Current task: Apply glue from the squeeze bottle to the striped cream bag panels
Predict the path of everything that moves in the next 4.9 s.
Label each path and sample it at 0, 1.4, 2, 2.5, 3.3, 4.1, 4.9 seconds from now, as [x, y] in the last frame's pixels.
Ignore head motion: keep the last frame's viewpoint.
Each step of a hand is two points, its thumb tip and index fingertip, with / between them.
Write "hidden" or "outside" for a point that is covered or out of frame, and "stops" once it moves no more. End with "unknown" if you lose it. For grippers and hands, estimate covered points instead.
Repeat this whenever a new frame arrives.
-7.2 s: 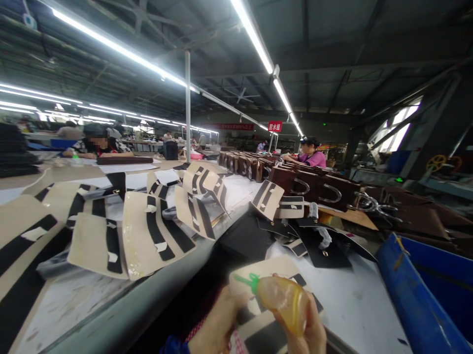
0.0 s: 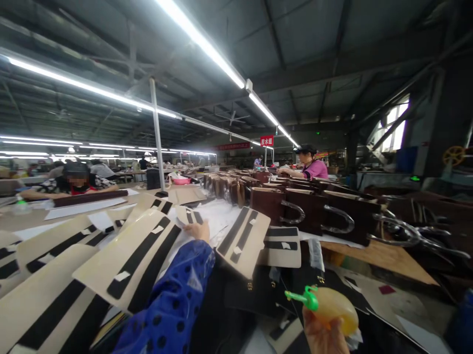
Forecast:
glue squeeze bottle with green nozzle: [330, 308] [309, 299] [302, 294] [276, 254] [275, 283] [305, 271] [332, 275]
cream panel with black stripes: [243, 241] outside [241, 338] [244, 338] [218, 339] [217, 332] [207, 329]
left hand: [209, 217]/[199, 213] outside/[200, 304] [217, 313]/[221, 319] [218, 315]/[222, 320] [177, 321]/[188, 313] [181, 338]/[181, 319] [167, 337]/[167, 315]
right hand: [335, 314]/[328, 296] [315, 301]/[306, 287] [304, 302]/[298, 283] [275, 249]/[277, 242] [264, 292]/[274, 267] [302, 274]/[303, 256] [330, 276]/[322, 256]

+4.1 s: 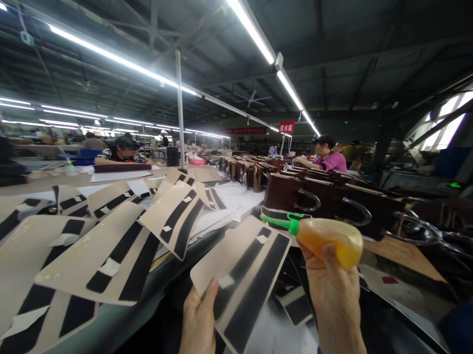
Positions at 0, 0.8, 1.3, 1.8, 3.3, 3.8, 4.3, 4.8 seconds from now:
glue squeeze bottle with green nozzle: [328, 239] [353, 243] [354, 243] [356, 243] [351, 241] [353, 241] [353, 241] [350, 252]
cream panel with black stripes: [241, 277] [233, 275] [229, 266] [265, 306] [252, 292] [259, 315] [262, 321] [256, 281]
left hand: [215, 275]/[213, 265] [205, 273]/[203, 260] [204, 263]/[202, 250] [232, 314]/[231, 304] [222, 263]/[218, 257] [232, 287]/[225, 278] [237, 284]/[234, 292] [228, 257]/[224, 247]
right hand: [327, 239]/[326, 229] [352, 242]/[344, 231] [353, 242]/[347, 234] [357, 243]/[352, 232] [355, 240]/[347, 230] [355, 241]/[351, 230] [354, 241]/[350, 230] [344, 250]/[349, 235]

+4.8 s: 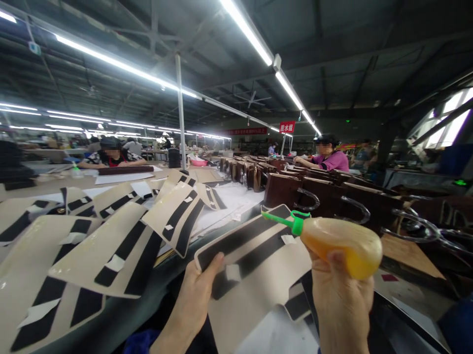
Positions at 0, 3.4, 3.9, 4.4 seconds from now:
glue squeeze bottle with green nozzle: [338, 245] hidden [283, 265] [286, 268]
cream panel with black stripes: [253, 275] [248, 270] [244, 269] [236, 268]
left hand: [226, 252]/[223, 244] [219, 250]/[227, 251] [215, 252]/[219, 245] [208, 259]/[213, 255]

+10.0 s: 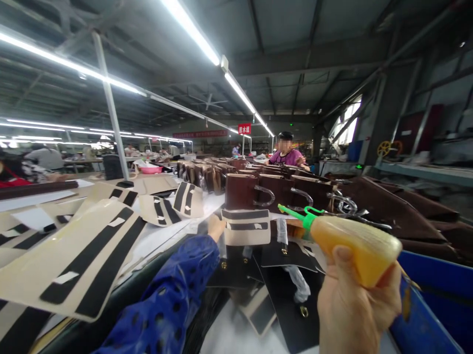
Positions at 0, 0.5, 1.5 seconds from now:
glue squeeze bottle with green nozzle: [353, 247] [364, 254] [380, 262]
cream panel with black stripes: hidden [248, 224] [251, 335]
right hand: [327, 242]/[358, 247] [341, 245]/[371, 237] [343, 250]/[392, 245]

